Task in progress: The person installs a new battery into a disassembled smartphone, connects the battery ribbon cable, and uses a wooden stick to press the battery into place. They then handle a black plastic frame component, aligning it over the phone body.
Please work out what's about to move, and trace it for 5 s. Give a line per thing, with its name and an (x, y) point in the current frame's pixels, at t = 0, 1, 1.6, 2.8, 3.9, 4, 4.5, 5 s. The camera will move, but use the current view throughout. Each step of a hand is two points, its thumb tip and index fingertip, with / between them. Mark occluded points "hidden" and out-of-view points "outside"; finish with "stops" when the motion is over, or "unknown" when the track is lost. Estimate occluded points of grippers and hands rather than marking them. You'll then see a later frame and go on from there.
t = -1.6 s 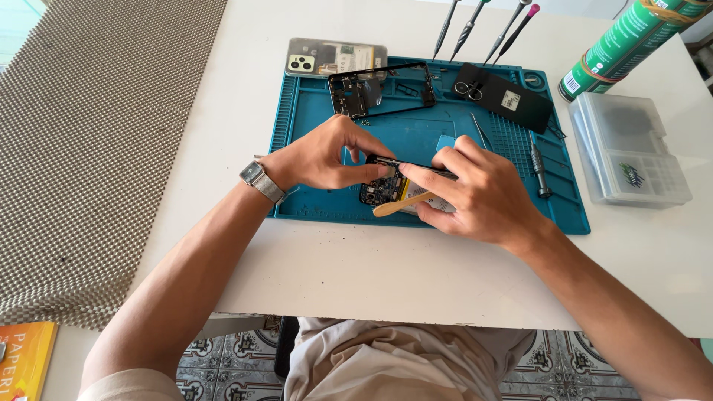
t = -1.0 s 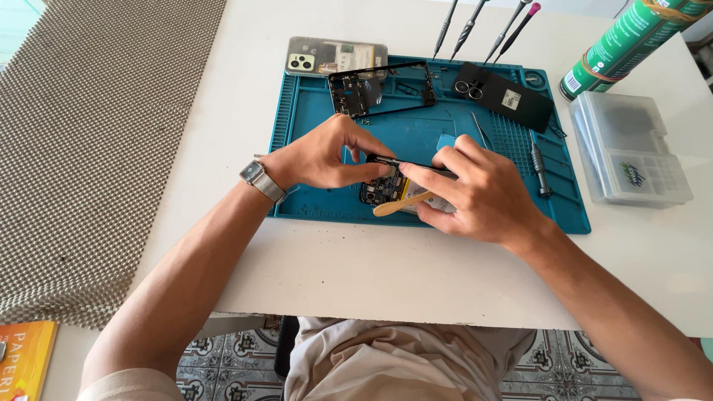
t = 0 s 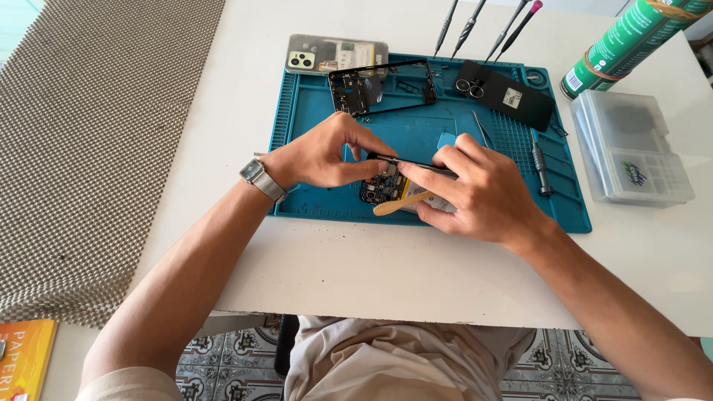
opened smartphone body with battery: (408, 185) (408, 185) (408, 185) (407, 185) (408, 186) (409, 184) (420, 169) (421, 167)
wooden toothbrush: (421, 197) (421, 196) (421, 195) (420, 196) (419, 196) (420, 191) (487, 129) (479, 131)
left hand: (379, 167)/(397, 161) (380, 167)/(396, 160) (382, 169)/(397, 162) (384, 167)/(397, 162) (380, 170)/(398, 161) (381, 173)/(394, 163) (391, 143)/(393, 139) (401, 150)/(400, 133)
right hand: (417, 204)/(403, 169) (412, 204)/(401, 172) (412, 205)/(401, 173) (413, 205)/(399, 172) (411, 204)/(399, 172) (413, 202)/(403, 170) (487, 133)/(486, 126) (476, 127)/(493, 133)

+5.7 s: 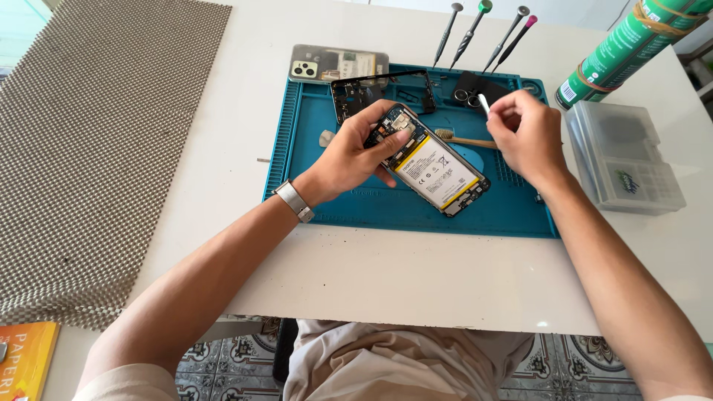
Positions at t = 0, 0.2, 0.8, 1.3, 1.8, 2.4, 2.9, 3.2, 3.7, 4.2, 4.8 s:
metal tweezers: (486, 108) (490, 101) (480, 138) (461, 149) (463, 149) (464, 150) (463, 151) (462, 151) (494, 151) (478, 140) (461, 146)
left hand: (407, 134)/(413, 124) (409, 134)/(412, 128) (417, 138)/(419, 127) (421, 146)/(426, 125) (421, 148)/(423, 127) (421, 147)/(423, 126) (421, 148)/(423, 128) (421, 149)/(423, 129) (420, 143)/(421, 132) (426, 152)/(426, 133) (427, 153)/(426, 135)
right hand: (490, 113)/(494, 111) (487, 114)/(489, 92) (472, 141)/(488, 131) (457, 155)/(478, 155) (456, 153)/(477, 156) (456, 153)/(476, 157) (457, 153)/(477, 157) (456, 153)/(476, 157) (477, 141)/(499, 141) (470, 140)/(464, 127) (452, 148)/(456, 132)

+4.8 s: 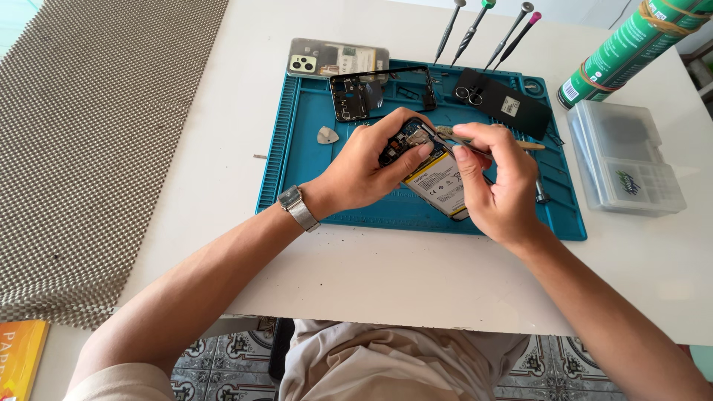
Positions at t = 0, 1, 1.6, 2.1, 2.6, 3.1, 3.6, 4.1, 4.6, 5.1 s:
metal tweezers: (465, 146) (459, 155) stops
left hand: (429, 153)/(428, 134) (428, 153)/(427, 134) (431, 153)/(428, 132) (422, 154)/(426, 131) (418, 138)/(425, 134) (416, 147)/(424, 133) stops
right hand: (455, 148)/(459, 131) (448, 153)/(444, 146) (448, 153)/(445, 144) (443, 156)/(439, 148) (451, 149)/(448, 143) stops

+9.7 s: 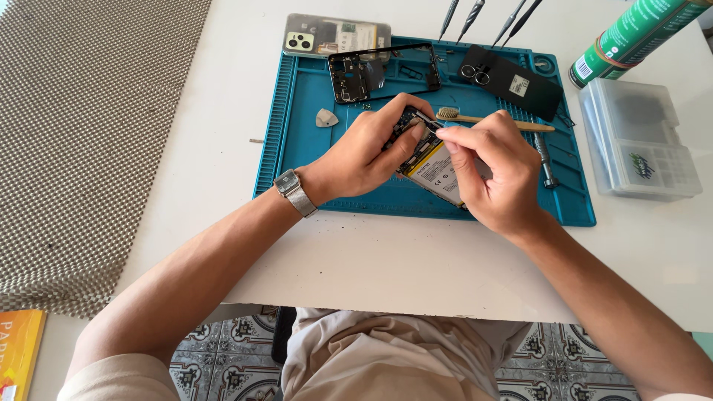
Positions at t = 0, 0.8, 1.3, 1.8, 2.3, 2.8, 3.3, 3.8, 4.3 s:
metal tweezers: (450, 139) (455, 141) (456, 141) (455, 142) (454, 141) (454, 141) (463, 141) (478, 110) (505, 112)
left hand: (418, 131)/(428, 117) (419, 132)/(427, 118) (421, 133)/(428, 119) (420, 133)/(428, 120) (420, 130)/(427, 119) (422, 129)/(426, 118) (407, 118)/(425, 117) (409, 198)/(415, 108) (399, 189)/(396, 122)
right hand: (446, 139)/(443, 134) (452, 139)/(449, 132) (451, 139)/(448, 132) (449, 141)/(446, 133) (448, 142)/(445, 133) (448, 141)/(445, 133) (456, 131)/(452, 125) (452, 135)/(465, 101) (493, 113)/(489, 99)

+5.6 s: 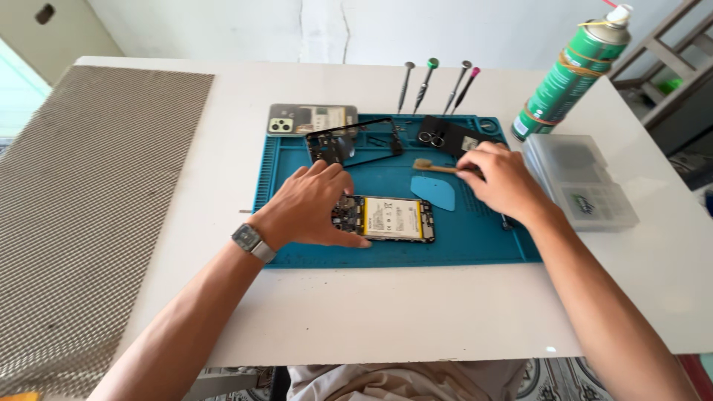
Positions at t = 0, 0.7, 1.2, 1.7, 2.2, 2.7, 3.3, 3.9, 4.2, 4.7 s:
black plastic phone frame: (354, 144) (358, 148) (350, 128) (397, 145) (403, 170) (395, 135) (388, 118) (405, 139) (419, 154) (426, 162)
small thin phone side button strip: hidden hidden hidden hidden (367, 249) (367, 249) (367, 249) (381, 224) (396, 204) (407, 184)
left hand: (366, 251)/(343, 196) (322, 160)/(304, 154) (299, 131)/(294, 136) (338, 146)/(329, 153) (333, 163)/(332, 158) (341, 149)/(328, 159) (340, 149)/(324, 162) (350, 162)/(336, 169) (369, 177)/(356, 179) (377, 185)/(371, 182)
right hand: (460, 175)/(461, 167) (445, 183)/(449, 173) (442, 183)/(445, 173) (440, 168)/(448, 157) (453, 162)/(463, 162) (441, 161)/(457, 134) (375, 252)/(356, 242) (392, 225)/(383, 220) (401, 202)/(401, 195) (412, 190)/(414, 185)

